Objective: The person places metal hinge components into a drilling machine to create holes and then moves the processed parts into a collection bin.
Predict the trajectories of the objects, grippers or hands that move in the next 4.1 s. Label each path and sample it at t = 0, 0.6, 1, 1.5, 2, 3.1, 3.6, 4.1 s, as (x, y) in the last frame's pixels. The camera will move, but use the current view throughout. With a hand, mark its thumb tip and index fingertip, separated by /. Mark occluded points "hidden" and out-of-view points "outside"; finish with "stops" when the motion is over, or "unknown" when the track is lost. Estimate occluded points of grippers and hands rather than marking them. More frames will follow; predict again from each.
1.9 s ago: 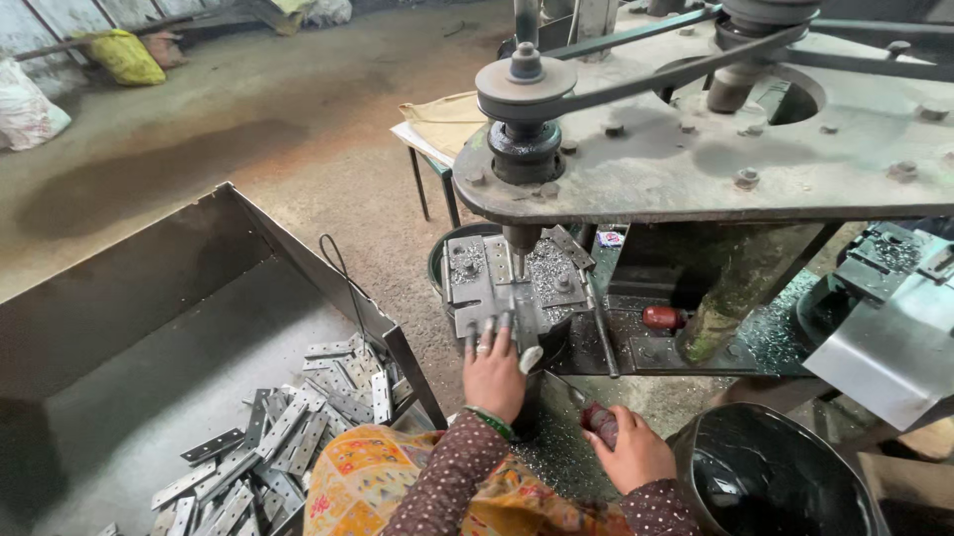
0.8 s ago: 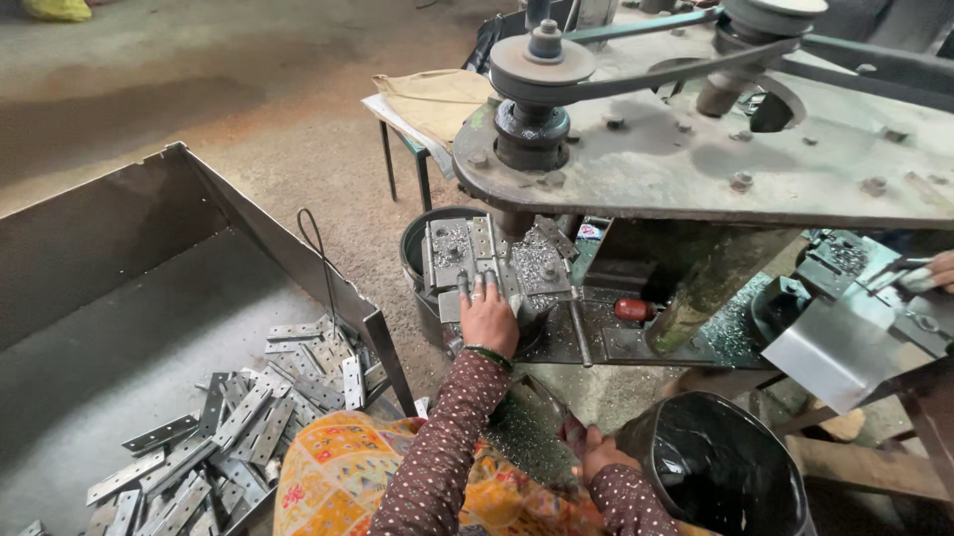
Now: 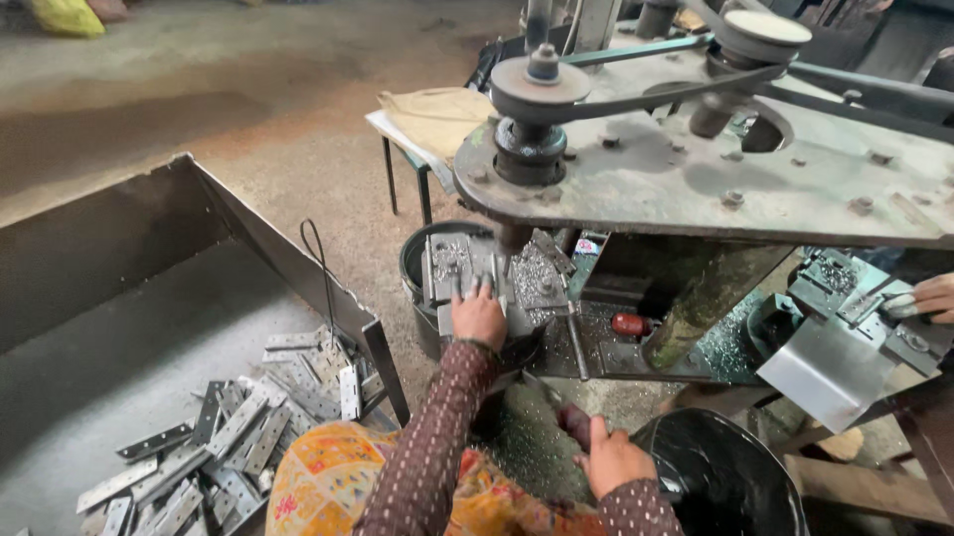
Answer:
drill feed lever with maroon grip: (575, 423) (575, 438) (579, 435) (575, 427) (580, 425) (578, 433) (574, 442) (571, 434)
steel hinge: (486, 258) (486, 258) (487, 259) (498, 301) (467, 308) (490, 291) (489, 278) (486, 268)
left hand: (496, 305)/(493, 301) (495, 299)/(493, 302) (501, 307)/(494, 313) (504, 335)/(504, 321) (451, 326)/(444, 305) (497, 321)/(493, 323) (497, 317)/(492, 317) (493, 310)/(490, 309)
right hand: (578, 470)/(601, 438) (574, 490)/(601, 444) (578, 471)/(603, 442) (570, 445)/(597, 429) (574, 444)/(600, 423) (583, 476)/(605, 449) (569, 480)/(597, 449) (573, 482)/(600, 442)

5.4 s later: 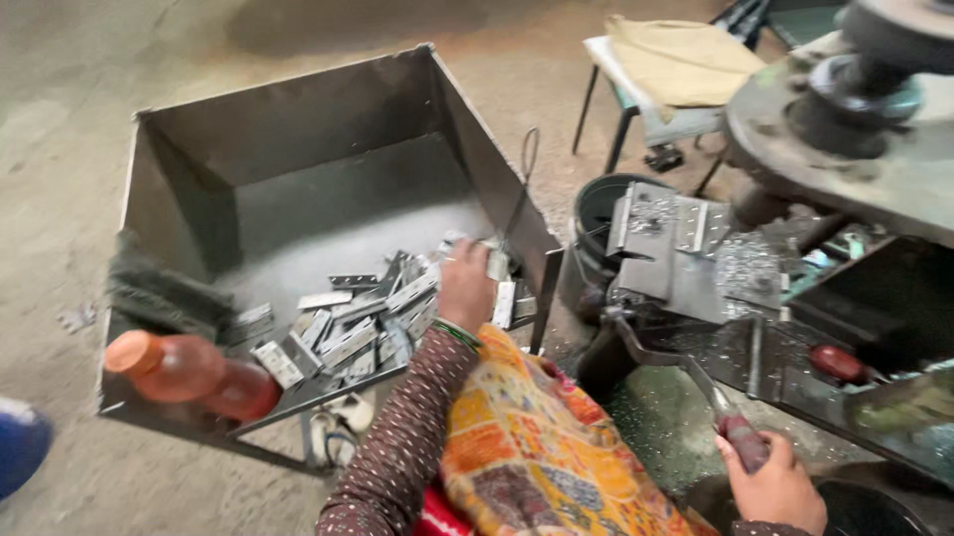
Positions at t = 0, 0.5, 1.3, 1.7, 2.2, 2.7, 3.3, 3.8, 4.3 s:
drill feed lever with maroon grip: (742, 441) (736, 445) (731, 435) (732, 436) (734, 430) (729, 433) (696, 444) (718, 431) (715, 432)
steel hinge: hidden (396, 280) (600, 206) (645, 245) (647, 263) (681, 270) (660, 238) (684, 220) (678, 252)
left hand: (487, 275)/(486, 252) (407, 305)/(401, 294) (576, 243)/(590, 222) (634, 270)/(633, 238) (622, 273)/(612, 263) (678, 307)/(672, 303) (668, 267)/(654, 264) (655, 233)/(652, 230) (670, 299)/(672, 287)
right hand: (720, 445)/(761, 437) (713, 446)/(753, 446) (710, 435)/(750, 433) (716, 435)/(750, 432) (714, 435)/(755, 430) (712, 437)/(754, 427) (687, 475)/(721, 464) (706, 455)/(744, 451) (706, 460)/(743, 451)

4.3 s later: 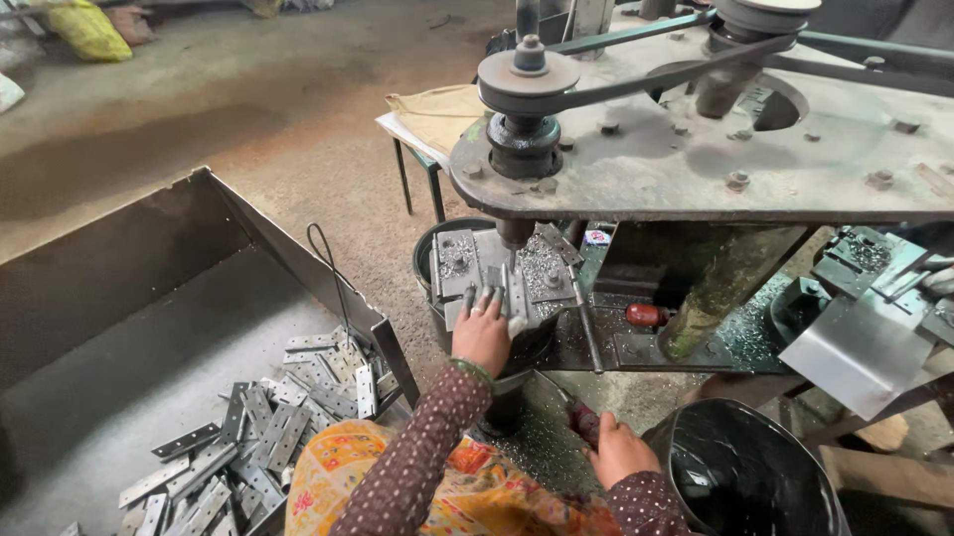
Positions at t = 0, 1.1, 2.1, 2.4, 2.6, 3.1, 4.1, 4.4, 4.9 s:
drill feed lever with maroon grip: (584, 423) (585, 435) (589, 442) (588, 430) (589, 427) (585, 424) (601, 425) (598, 425) (577, 427)
steel hinge: (498, 281) (499, 251) (501, 248) (498, 251) (510, 303) (540, 471) hidden hidden hidden
steel hinge: hidden hidden hidden hidden hidden hidden (245, 401) (256, 401) (342, 295)
left hand: (501, 325)/(502, 313) (505, 292)/(502, 291) (500, 283)/(499, 285) (509, 287)/(502, 288) (502, 357)/(514, 326) (505, 381)/(506, 371) (283, 443)/(256, 424) (279, 432)/(272, 424) (337, 329)/(329, 309)
right hand: (587, 451)/(610, 429) (584, 476)/(607, 439) (585, 494)/(610, 443) (586, 471)/(612, 440) (590, 453)/(613, 424) (589, 455)/(609, 431) (595, 445)/(620, 421) (588, 443)/(616, 419) (573, 446)/(602, 427)

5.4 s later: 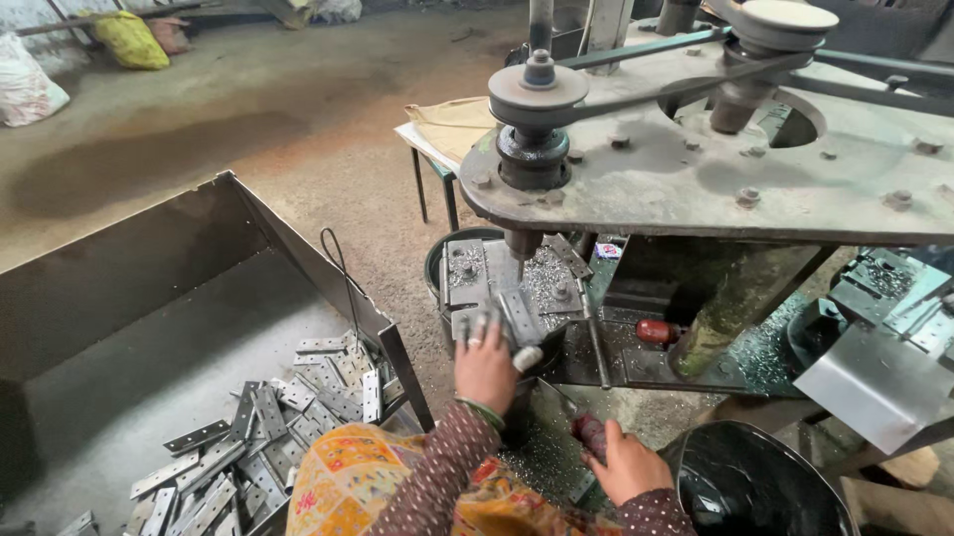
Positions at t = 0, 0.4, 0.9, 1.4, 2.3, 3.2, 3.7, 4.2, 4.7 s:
drill feed lever with maroon grip: (590, 433) (590, 429) (589, 457) (584, 447) (587, 453) (594, 434) stops
steel hinge: (519, 316) (510, 291) (511, 290) (508, 274) (502, 255) (514, 306) (491, 307) (510, 293) (509, 289)
left hand: (512, 353)/(499, 328) (519, 321)/(505, 311) (514, 323)/(509, 317) (511, 308)/(506, 310) (509, 295)/(507, 296) (516, 327)/(509, 322) (484, 334)/(464, 307) (517, 330)/(508, 312) (509, 315)/(507, 312)
right hand: (588, 456)/(614, 437) (587, 451)/(614, 427) (585, 503)/(609, 453) (581, 497)/(607, 447) (581, 495)/(612, 447) (588, 455)/(616, 436) (591, 457)/(617, 437) (596, 472)/(616, 439) (607, 464)/(620, 451)

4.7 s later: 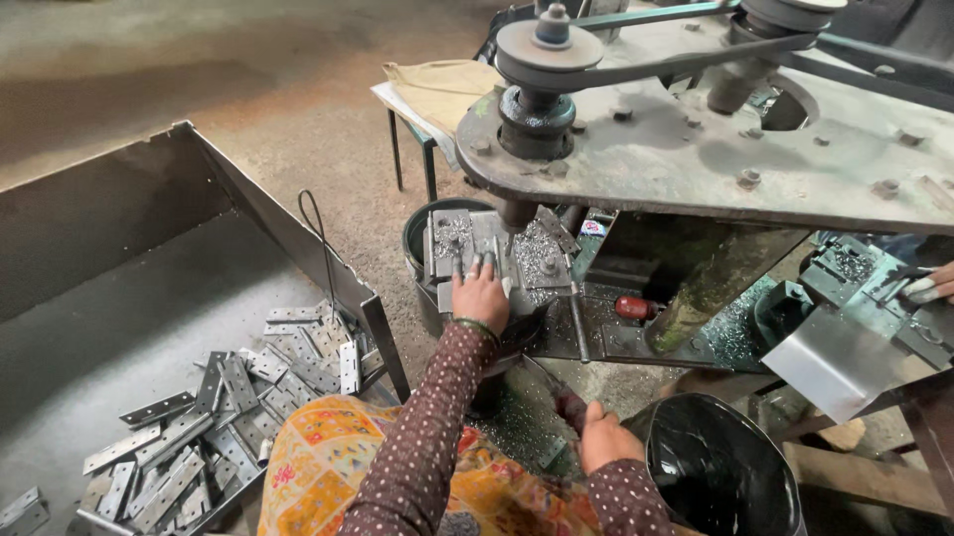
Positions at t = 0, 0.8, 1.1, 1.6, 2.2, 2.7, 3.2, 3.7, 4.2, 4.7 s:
drill feed lever with maroon grip: (571, 408) (566, 421) (569, 416) (569, 412) (592, 402) (588, 412) (590, 411) (573, 409) (577, 401) (570, 421)
steel hinge: (498, 262) (499, 252) (495, 246) (488, 239) (493, 239) (493, 239) (493, 239) (493, 239) (493, 239) (491, 226)
steel hinge: hidden hidden hidden hidden hidden (233, 373) (235, 373) (290, 340) (492, 285) (495, 266)
left hand: (497, 289)/(494, 285) (497, 287)/(494, 285) (497, 288)/(494, 287) (495, 281)/(490, 282) (369, 337)/(355, 319) (252, 381)/(244, 377) (252, 386)/(226, 387) (262, 342)/(239, 328) (504, 322)/(492, 300) (506, 300)/(498, 287)
right hand: (587, 435)/(600, 422) (559, 469)/(589, 426) (567, 453)/(595, 421) (564, 457)/(594, 423) (572, 415)/(602, 397) (570, 405)/(592, 395) (576, 410)/(599, 401) (562, 407)/(585, 393) (565, 407)/(588, 387) (567, 443)/(587, 403)

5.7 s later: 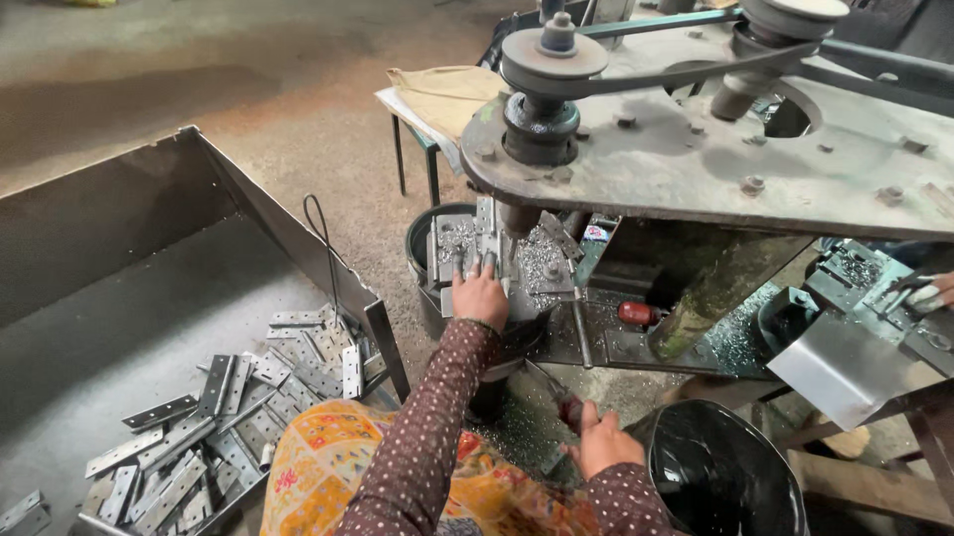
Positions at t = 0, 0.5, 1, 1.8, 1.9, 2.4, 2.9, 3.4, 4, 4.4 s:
steel hinge: (492, 255) (491, 240) (489, 242) (502, 245) (497, 274) (501, 286) (500, 272) (499, 262) (495, 242) (491, 237)
left hand: (497, 291)/(494, 293) (496, 281)/(493, 283) (498, 284)/(493, 286) (501, 285)/(503, 269) (488, 295)/(493, 271) (512, 327)/(504, 310) (505, 309)/(499, 303) (503, 294)/(500, 293) (496, 286)/(495, 288) (501, 280)/(499, 281)
right hand: (567, 458)/(592, 414) (566, 461)/(594, 413) (565, 459)/(594, 424) (573, 435)/(601, 414) (574, 435)/(601, 414) (575, 436)/(599, 410) (565, 476)/(593, 427) stops

